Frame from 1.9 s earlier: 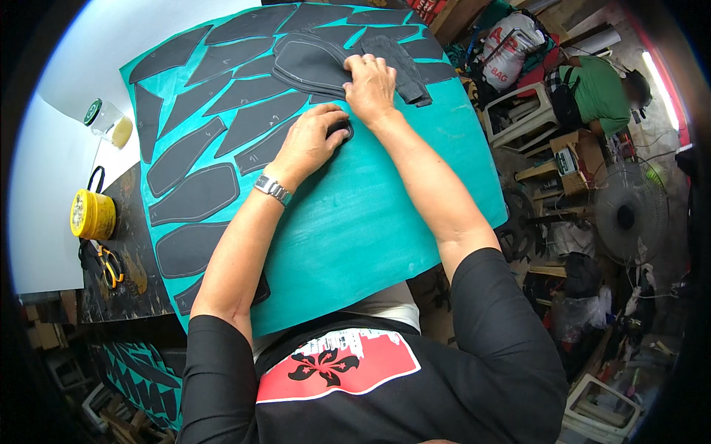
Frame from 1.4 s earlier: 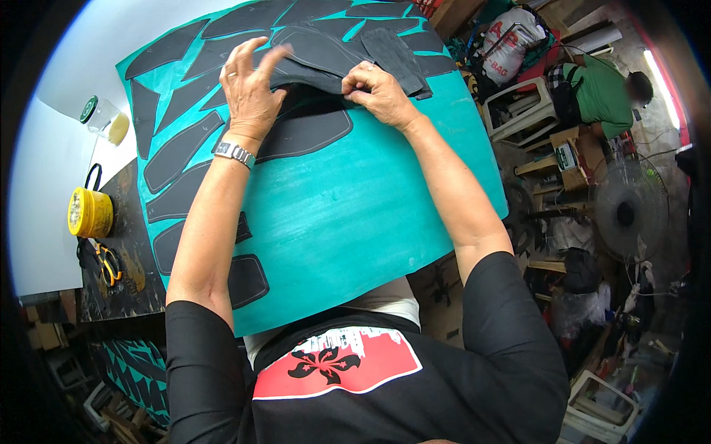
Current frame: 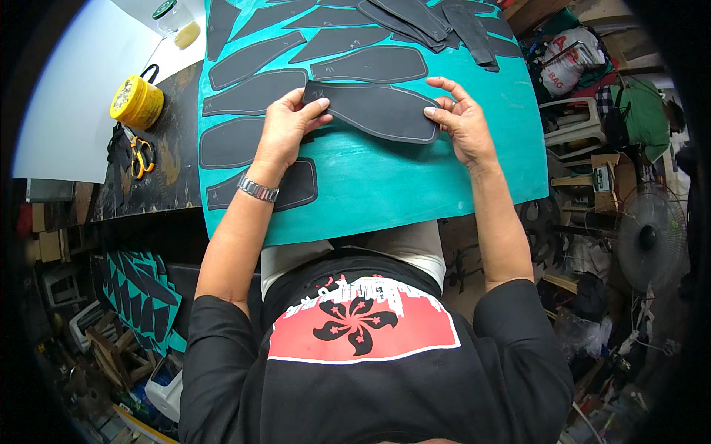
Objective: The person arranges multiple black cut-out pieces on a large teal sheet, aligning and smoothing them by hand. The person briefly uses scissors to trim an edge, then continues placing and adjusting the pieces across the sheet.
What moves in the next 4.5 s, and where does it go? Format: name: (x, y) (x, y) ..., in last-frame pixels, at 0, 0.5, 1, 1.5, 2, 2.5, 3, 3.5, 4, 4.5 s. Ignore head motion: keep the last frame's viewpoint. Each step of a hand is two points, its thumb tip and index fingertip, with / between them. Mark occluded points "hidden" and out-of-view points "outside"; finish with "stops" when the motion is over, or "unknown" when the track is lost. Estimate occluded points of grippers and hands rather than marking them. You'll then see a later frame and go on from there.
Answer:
black insole-shaped cut-out: (374, 111) (380, 107) (405, 107) (397, 99) (374, 107) (373, 107) (373, 106) (374, 105) (373, 107) (365, 105)
left hand: (323, 97)/(326, 90) (320, 107)/(307, 84) (382, 118)/(373, 50) (366, 131)/(362, 122) (324, 106)/(309, 80) (322, 105)/(308, 77) (322, 105)/(309, 82) (323, 102)/(309, 84) (324, 104)/(312, 84) (334, 113)/(337, 72)
right hand: (424, 111)/(428, 81) (433, 99)/(445, 72) (421, 118)/(414, 71) (441, 67)/(449, 54) (428, 98)/(437, 80) (425, 98)/(435, 79) (427, 93)/(441, 77) (428, 94)/(445, 79) (426, 99)/(440, 80) (376, 125)/(389, 77)

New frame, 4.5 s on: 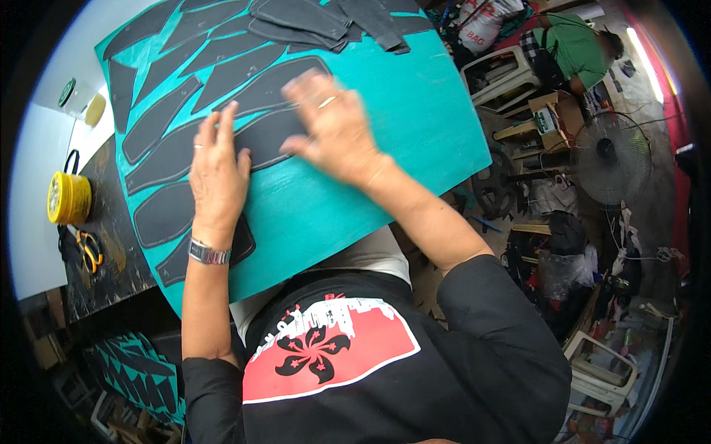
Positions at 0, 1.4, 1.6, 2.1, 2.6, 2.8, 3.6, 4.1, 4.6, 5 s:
black insole-shaped cut-out: hidden hidden hidden (285, 30) (249, 30) (229, 80) (318, 232) (301, 181) stops
loose pile of black cut-outs: (298, 21) (294, 11) (290, 13) (286, 9) (297, 8) (307, 11) hidden hidden hidden hidden
left hand: (247, 152)/(237, 109) (302, 69)/(289, 43) (302, 61)/(289, 42) (320, 36)/(309, 40) (209, 53)/(215, 51) (170, 99)/(190, 83) (300, 211)/(295, 183) (250, 210)/(231, 186) (265, 210)/(239, 180) (264, 214)/(239, 178)
right hand: (292, 150)/(291, 97) (322, 21)/(326, 12) (318, 34)/(320, 16) (328, 24)/(310, 8) (342, 15)/(327, 4) outside (325, 243)/(303, 145) (363, 159)/(351, 124) (360, 142)/(356, 108) (353, 146)/(351, 108)

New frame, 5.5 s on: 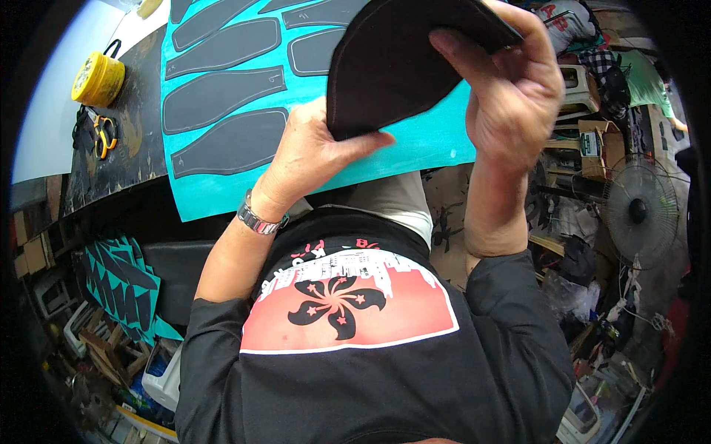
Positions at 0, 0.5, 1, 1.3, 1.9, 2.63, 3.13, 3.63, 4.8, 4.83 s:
black insole-shaped cut-out: (400, 61) (369, 95) (372, 95) (374, 97) (301, 17) (251, 39) stops
stack of grey-backed black cut-outs: outside outside outside outside outside outside outside outside (321, 25) (322, 25)
left hand: (386, 134)/(367, 91) (307, 105)/(295, 79) (309, 108)/(294, 72) (310, 110)/(299, 77) (223, 50)/(211, 29) (366, 38)/(373, 18) (398, 21)/(403, 2) (407, 22)/(403, 1) (321, 17)/(322, 6) (328, 17)/(329, 6)
right hand: (433, 54)/(454, 20) (423, 89)/(433, 70) (426, 90)/(441, 66) (427, 92)/(443, 68) outside outside outside outside (336, 14)/(338, 4) (337, 15)/(338, 7)

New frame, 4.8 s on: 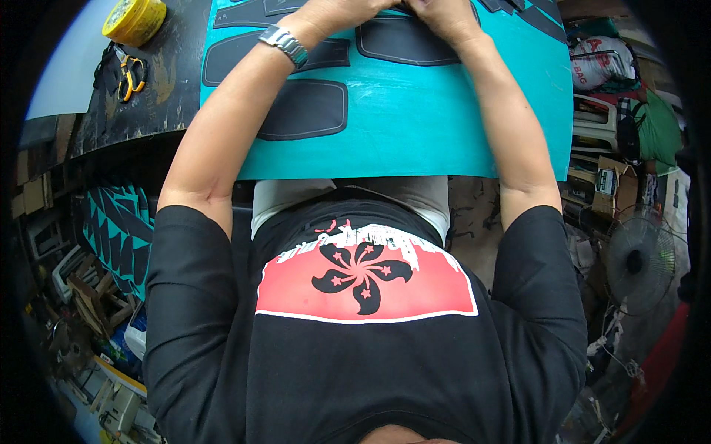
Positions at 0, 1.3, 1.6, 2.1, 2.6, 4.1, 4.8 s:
black insole-shaped cut-out: hidden (394, 101) (410, 88) (411, 90) (449, 81) (427, 86) (427, 86)
stack of grey-backed black cut-outs: (398, 7) outside stops
left hand: outside (386, 76)/(387, 68) (366, 71)/(361, 58) (357, 81)/(346, 42) (427, 90)/outside (365, 74)/(362, 45) (363, 73)/(363, 45)
right hand: outside (421, 124)/(415, 88) (463, 113)/(461, 75) (465, 82)/(481, 54) (444, 84)/(444, 38) (474, 98)/(494, 80) (474, 97)/(497, 80)

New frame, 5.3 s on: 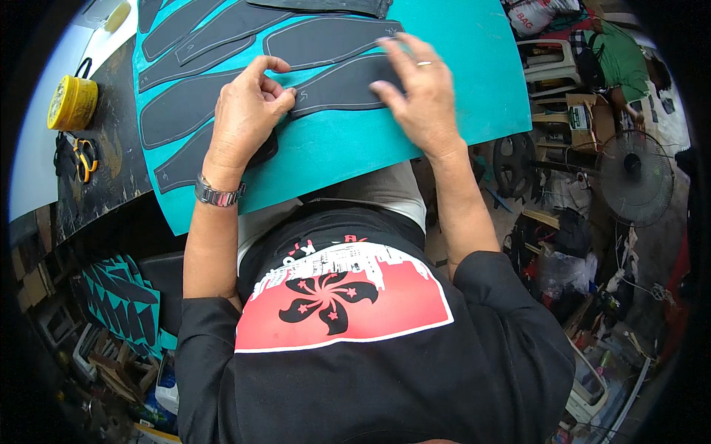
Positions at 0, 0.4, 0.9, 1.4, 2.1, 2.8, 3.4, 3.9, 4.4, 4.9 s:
stack of grey-backed black cut-outs: (324, 6) (324, 6) (324, 6) (324, 6) (324, 6) (324, 6) outside outside outside outside
left hand: (291, 94)/(284, 74) (289, 97)/(289, 71) (338, 155)/(324, 91) (336, 162)/(326, 97) unknown
right hand: (377, 82)/(386, 42) (383, 105)/(399, 64) outside outside outside outside outside outside (344, 8)/outside (355, 2)/outside

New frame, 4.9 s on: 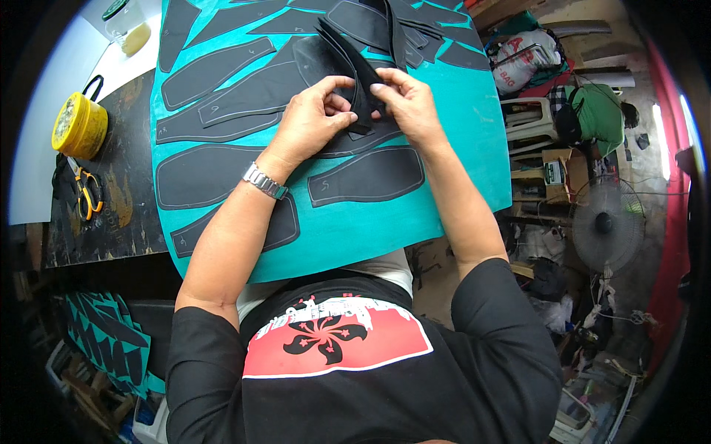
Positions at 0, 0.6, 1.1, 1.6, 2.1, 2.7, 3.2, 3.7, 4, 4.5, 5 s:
stack of grey-backed black cut-outs: (349, 72) (342, 67) (349, 70) (367, 72) (402, 56) (360, 76) (463, 76) (545, 107) (418, 33) (333, 65) (330, 77)
black insole-shaped cut-out: hidden hidden hidden (357, 103) (345, 84) (349, 113) (348, 88) (334, 82) (245, 40) (219, 209) (249, 209)
left hand: (354, 118)/(350, 87) (364, 97)/(365, 96) (377, 97)/(360, 88) (351, 108)/(350, 77) (342, 94)/(355, 58) (353, 84)/(349, 62) (329, 99)/(319, 84) (340, 78)/(338, 73) (246, 48)/(243, 34) (218, 184)/(211, 189) (244, 177)/(179, 140)
right hand: (373, 86)/(369, 75) (378, 108)/(380, 69) (390, 100)/(374, 88) (402, 91)/(385, 83) (446, 73)/(443, 58) (371, 103)/(376, 88) (501, 86)/(509, 78) (566, 111)/(566, 97) (471, 39)/(477, 19) (371, 101)/(351, 72) (269, 212)/(260, 133)

